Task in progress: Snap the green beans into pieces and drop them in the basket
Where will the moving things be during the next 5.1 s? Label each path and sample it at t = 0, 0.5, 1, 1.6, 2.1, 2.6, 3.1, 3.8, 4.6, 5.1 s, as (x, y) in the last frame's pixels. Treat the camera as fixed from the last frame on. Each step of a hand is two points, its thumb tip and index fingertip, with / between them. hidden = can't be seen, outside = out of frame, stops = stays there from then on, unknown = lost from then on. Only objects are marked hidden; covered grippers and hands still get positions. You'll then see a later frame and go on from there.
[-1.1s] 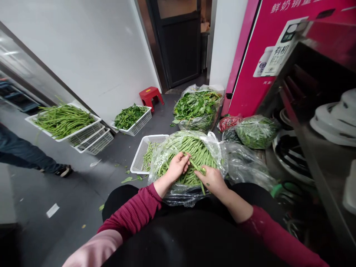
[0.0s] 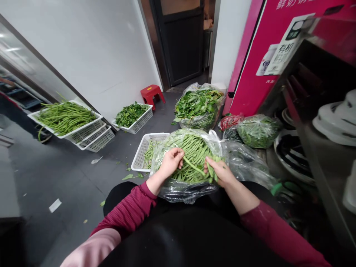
bunch of green bean pieces: (212, 168) (204, 174) (206, 178) (208, 181) (221, 163) (215, 167) (215, 168) (205, 170) (209, 179) (206, 178)
long green bean: (193, 165) (192, 167) (198, 169) (198, 171) hidden hidden hidden hidden hidden hidden
left hand: (185, 154)/(184, 157) (189, 155)/(189, 158) (197, 163)/(198, 164) (198, 167)/(196, 167) (192, 165)/(193, 165) (189, 165)/(191, 163) (195, 163)/(193, 165) (192, 171)/(191, 172) (190, 148)/(192, 152) (195, 165)/(198, 171)
right hand: (206, 160)/(205, 165) (196, 175)/(196, 172) (196, 167)/(195, 167) (197, 171)/(197, 172) (214, 157)/(214, 156) (206, 160)/(208, 160) (206, 159)/(207, 161) (200, 158)/(200, 160) (200, 168)/(198, 170) (199, 165)/(198, 169)

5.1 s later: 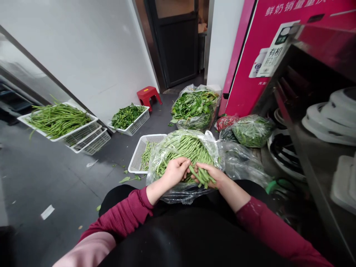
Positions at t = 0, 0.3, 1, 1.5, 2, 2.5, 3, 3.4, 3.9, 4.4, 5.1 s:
bunch of green bean pieces: (204, 177) (202, 185) (207, 170) (206, 171) (206, 174) (206, 179) (205, 179) (206, 178) (208, 179) (207, 180) (214, 162)
long green bean: (194, 171) (193, 178) (194, 167) (197, 176) (198, 173) (194, 163) (197, 166) (197, 166) (195, 166) (194, 167) hidden
left hand: (193, 165)/(195, 170) (186, 172)/(187, 171) (192, 163)/(191, 165) (196, 171)/(193, 176) (195, 179)/(197, 179) (191, 155)/(191, 154) (199, 160)/(198, 160) (198, 159)/(196, 161) (193, 158)/(192, 158) (191, 158)/(190, 159) (192, 163)/(190, 165)
right hand: (197, 165)/(196, 169) (193, 175)/(193, 175) (201, 161)/(202, 160) (200, 163)/(201, 166) (199, 165)/(199, 163) (197, 172)/(196, 171) (198, 169)/(195, 170) (200, 172)/(197, 169) (201, 170)/(198, 170) (199, 172)/(197, 171) (209, 155)/(209, 154)

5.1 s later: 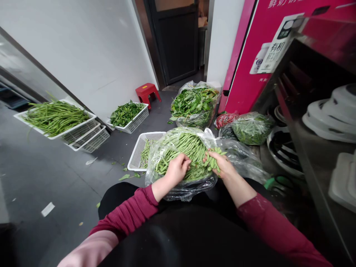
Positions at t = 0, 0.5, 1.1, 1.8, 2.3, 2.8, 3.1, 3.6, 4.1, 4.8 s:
bunch of green bean pieces: (213, 160) (211, 163) (210, 163) (208, 169) (200, 177) (204, 172) (204, 178) (201, 178) (203, 174) (206, 179)
long green bean: hidden hidden hidden (174, 151) (211, 146) (214, 152) (196, 158) (193, 161) (193, 165) (197, 173)
left hand: (191, 161)/(189, 163) (186, 172)/(187, 175) (188, 178)/(188, 179) (172, 152)/(170, 152) (193, 150)/(192, 150) (194, 189)/(193, 191) (188, 154)/(192, 156) (196, 151)/(192, 156) (198, 165)/(191, 171) (197, 150)/(194, 152)
right hand: (207, 153)/(208, 151) (207, 156)/(206, 152) (205, 157)/(205, 152) (200, 162)/(199, 159) (191, 167)/(191, 168) (195, 163)/(198, 169) (194, 177)/(194, 177) (193, 174)/(192, 175) (196, 160)/(195, 163) (195, 171)/(192, 169)

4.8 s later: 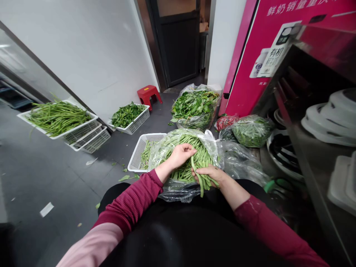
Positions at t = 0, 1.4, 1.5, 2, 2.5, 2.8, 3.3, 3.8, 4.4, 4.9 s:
bunch of green bean pieces: (206, 180) (204, 183) (204, 185) (189, 140) (146, 154) stops
long green bean: hidden hidden hidden hidden hidden hidden (191, 177) (185, 161) (184, 160) (185, 168)
left hand: (198, 151)/(194, 153) (192, 171)/(188, 174) (192, 174)/(190, 173) (197, 190)/(201, 187) (171, 175)/(172, 167) (181, 176)/(185, 175) (189, 184)/(187, 185) (178, 147)/(183, 149) (172, 151)/(177, 154) (181, 155)/(183, 158)
right hand: (196, 172)/(193, 170) (193, 174)/(192, 177) (191, 173)/(191, 176) (169, 135)/(169, 135) (172, 138)/(173, 138) (186, 169)/(187, 179) (193, 165)/(192, 173) (193, 168)/(197, 181) (196, 163)/(197, 173) (188, 167)/(187, 176)

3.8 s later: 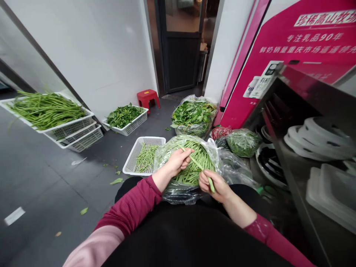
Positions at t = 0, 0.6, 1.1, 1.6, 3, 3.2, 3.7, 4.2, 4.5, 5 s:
long green bean: (197, 164) (197, 163) (196, 170) (206, 187) hidden hidden hidden hidden hidden hidden
long green bean: hidden hidden hidden hidden (203, 168) (216, 163) (217, 162) (209, 175) (203, 184) (200, 163)
bunch of green bean pieces: hidden hidden hidden hidden (207, 177) (222, 162) (223, 162) (212, 168) (204, 172) (210, 179)
left hand: (192, 151)/(194, 153) (189, 154)/(192, 157) (194, 158)/(194, 162) (208, 181)/(207, 183) (201, 164)/(200, 175) (203, 174)/(205, 184) (204, 181)/(205, 186) (194, 161)/(193, 166) (205, 156)/(204, 158) (193, 150)/(190, 155)
right hand: (204, 171)/(209, 182) (205, 167)/(206, 176) (199, 170)/(197, 178) (201, 171)/(201, 180) (204, 161)/(203, 163) (216, 155)/(216, 158) (218, 155)/(217, 158) unknown

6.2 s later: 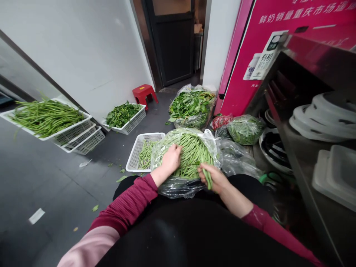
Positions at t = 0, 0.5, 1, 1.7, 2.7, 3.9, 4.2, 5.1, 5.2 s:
bunch of green bean pieces: (207, 177) (207, 172) (209, 157) (217, 156) (207, 173) (206, 174) (213, 166) (214, 164) (214, 167)
long green bean: hidden hidden (193, 163) (212, 151) (179, 126) (199, 157) (207, 153) (209, 156) (210, 167)
left hand: (182, 157)/(183, 154) (187, 158)/(184, 155) (186, 153)/(184, 157) (189, 161)/(186, 165) (187, 148)/(184, 151) (196, 167)/(192, 168) (194, 165)/(195, 168) (199, 188)/(205, 191) (192, 170)/(199, 167)
right hand: (200, 165)/(202, 169) (200, 160)/(199, 161) (204, 153)/(202, 156) (207, 154)/(206, 155) (204, 153)/(205, 163) (197, 159)/(197, 160) (209, 151)/(210, 157) (212, 149)/(214, 156) (209, 151)/(209, 156)

